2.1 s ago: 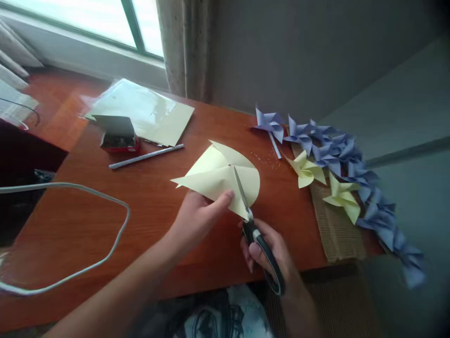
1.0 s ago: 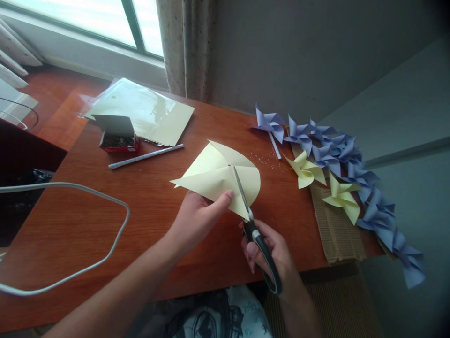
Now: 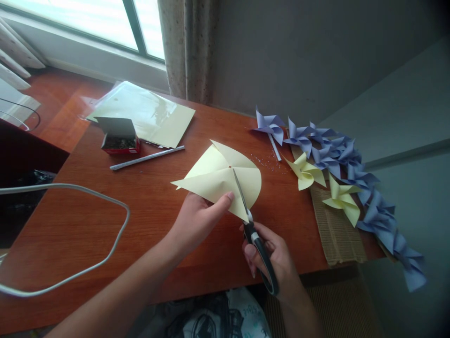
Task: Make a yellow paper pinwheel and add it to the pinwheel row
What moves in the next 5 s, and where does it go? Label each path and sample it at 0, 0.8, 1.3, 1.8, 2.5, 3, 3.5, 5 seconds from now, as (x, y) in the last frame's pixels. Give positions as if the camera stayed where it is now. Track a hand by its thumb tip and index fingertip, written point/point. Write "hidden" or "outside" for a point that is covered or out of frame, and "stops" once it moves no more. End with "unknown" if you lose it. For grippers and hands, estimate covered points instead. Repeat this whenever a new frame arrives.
yellow paper square with diagonal cuts: (224, 175) (223, 176) (223, 175) (223, 176) (224, 176) (203, 159) (246, 199) (250, 169)
black and white scissors: (252, 231) (250, 232) (250, 233) (250, 233) (248, 233) (254, 237) (302, 194) (302, 190)
left hand: (238, 191)/(236, 190) (227, 184)/(227, 170) (226, 182)/(226, 173) (227, 184)/(228, 175) (226, 183)/(227, 175) (204, 168)/(197, 153) (235, 203)/(240, 187) (250, 201)/(242, 213)
right hand: (243, 247)/(238, 230) (242, 246)/(237, 233) (241, 258)/(236, 238) (242, 247)/(235, 236) (239, 252)/(235, 236) (251, 264)/(245, 242) (304, 206)/(288, 197) (271, 192)/(280, 188)

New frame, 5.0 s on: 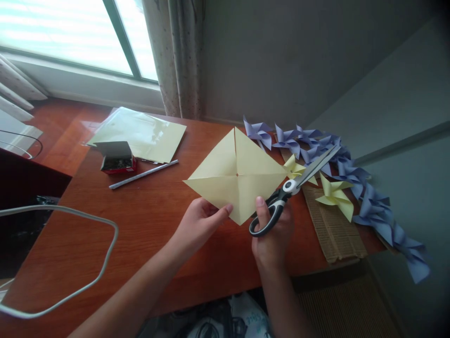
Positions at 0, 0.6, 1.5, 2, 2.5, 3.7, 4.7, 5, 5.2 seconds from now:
yellow paper square with diagonal cuts: (237, 177) (201, 162) (209, 161) (211, 165) (211, 164) (211, 164) (203, 174) stops
black and white scissors: (287, 192) (252, 236) (244, 240) stops
left hand: (238, 206)/(233, 218) (214, 190)/(213, 201) (218, 195)/(219, 203) (219, 196)/(221, 207) (219, 196)/(221, 206) (219, 195)/(220, 201) (219, 196)/(220, 203) stops
right hand: (258, 196)/(268, 191) (249, 252)/(244, 233) (238, 259)/(235, 239) (239, 257)/(235, 238) (238, 256)/(234, 240) (237, 255)/(234, 240) (233, 262)/(234, 243) (241, 261)/(235, 247) (243, 259)/(234, 245)

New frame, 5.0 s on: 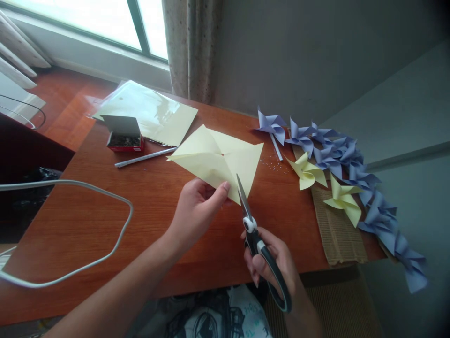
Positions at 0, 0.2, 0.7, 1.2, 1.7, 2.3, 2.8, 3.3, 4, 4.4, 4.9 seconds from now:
yellow paper square with diagonal cuts: (219, 160) (219, 163) (231, 167) (233, 164) (232, 164) (232, 163) (231, 162) (226, 163) (224, 171) stops
left hand: (230, 186)/(232, 196) (233, 185)/(233, 196) (242, 194)/(239, 205) (241, 194)/(240, 205) (242, 194)/(239, 205) (242, 194)/(239, 207) (243, 194)/(240, 205) (228, 181)/(231, 181) (232, 182)/(230, 177) stops
right hand: (251, 255)/(241, 240) (253, 253)/(241, 237) (251, 248)/(241, 234) (245, 245)/(239, 229) (244, 244)/(239, 229) (243, 242)/(240, 231) (242, 242)/(240, 230) (234, 248)/(236, 231) (243, 252)/(236, 240) (241, 249)/(235, 239) (240, 249)/(235, 237)

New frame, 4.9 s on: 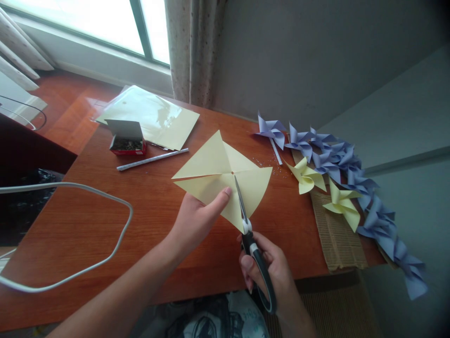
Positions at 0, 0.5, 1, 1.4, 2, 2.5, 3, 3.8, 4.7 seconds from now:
yellow paper square with diagonal cuts: (227, 176) (227, 175) (228, 176) (228, 178) (229, 177) (229, 177) (206, 166) (207, 168) (212, 170)
black and white scissors: (250, 237) (251, 237) (251, 238) (250, 237) (249, 236) (249, 237) (246, 243) (280, 195) (276, 194)
left hand: (233, 187)/(234, 184) (233, 187)/(233, 184) (234, 188)/(233, 185) (235, 188)/(233, 188) (235, 188)/(235, 187) (235, 188)/(235, 186) (216, 174)/(213, 169) (215, 171)/(211, 165) (221, 175)/(213, 164)
right hand: (241, 253)/(236, 241) (242, 254)/(236, 244) (247, 262)/(237, 245) (244, 253)/(235, 240) (240, 256)/(233, 240) (241, 257)/(234, 242) (235, 268)/(237, 245) (283, 212)/(282, 198) (280, 209)/(282, 196)

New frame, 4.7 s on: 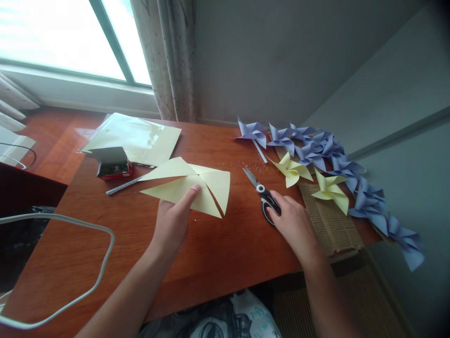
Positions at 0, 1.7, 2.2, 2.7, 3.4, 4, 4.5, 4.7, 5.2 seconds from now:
yellow paper square with diagonal cuts: (194, 181) (204, 185) (213, 192) (230, 205) (223, 221) (213, 243) stops
black and white scissors: (262, 192) (253, 189) stops
left hand: (201, 185)/(196, 175) (211, 190)/(206, 182) (215, 200)/(215, 191) (227, 204)/(229, 197) (215, 199)/(219, 191) (223, 205)/(225, 207) (225, 203)/(228, 206) (224, 200)/(227, 207) (226, 203)/(226, 209)

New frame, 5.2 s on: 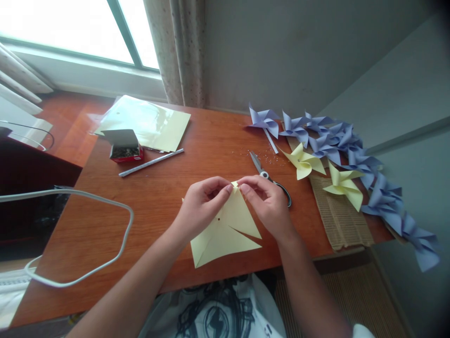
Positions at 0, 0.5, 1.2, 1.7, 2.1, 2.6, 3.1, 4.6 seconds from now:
right hand: (242, 186)/(236, 185) (238, 189)/(238, 190) (238, 189)/(237, 191) (238, 190)/(236, 191) (239, 192)/(236, 195) (240, 192)/(236, 194) (240, 191)/(236, 194) (236, 194)/(229, 191)

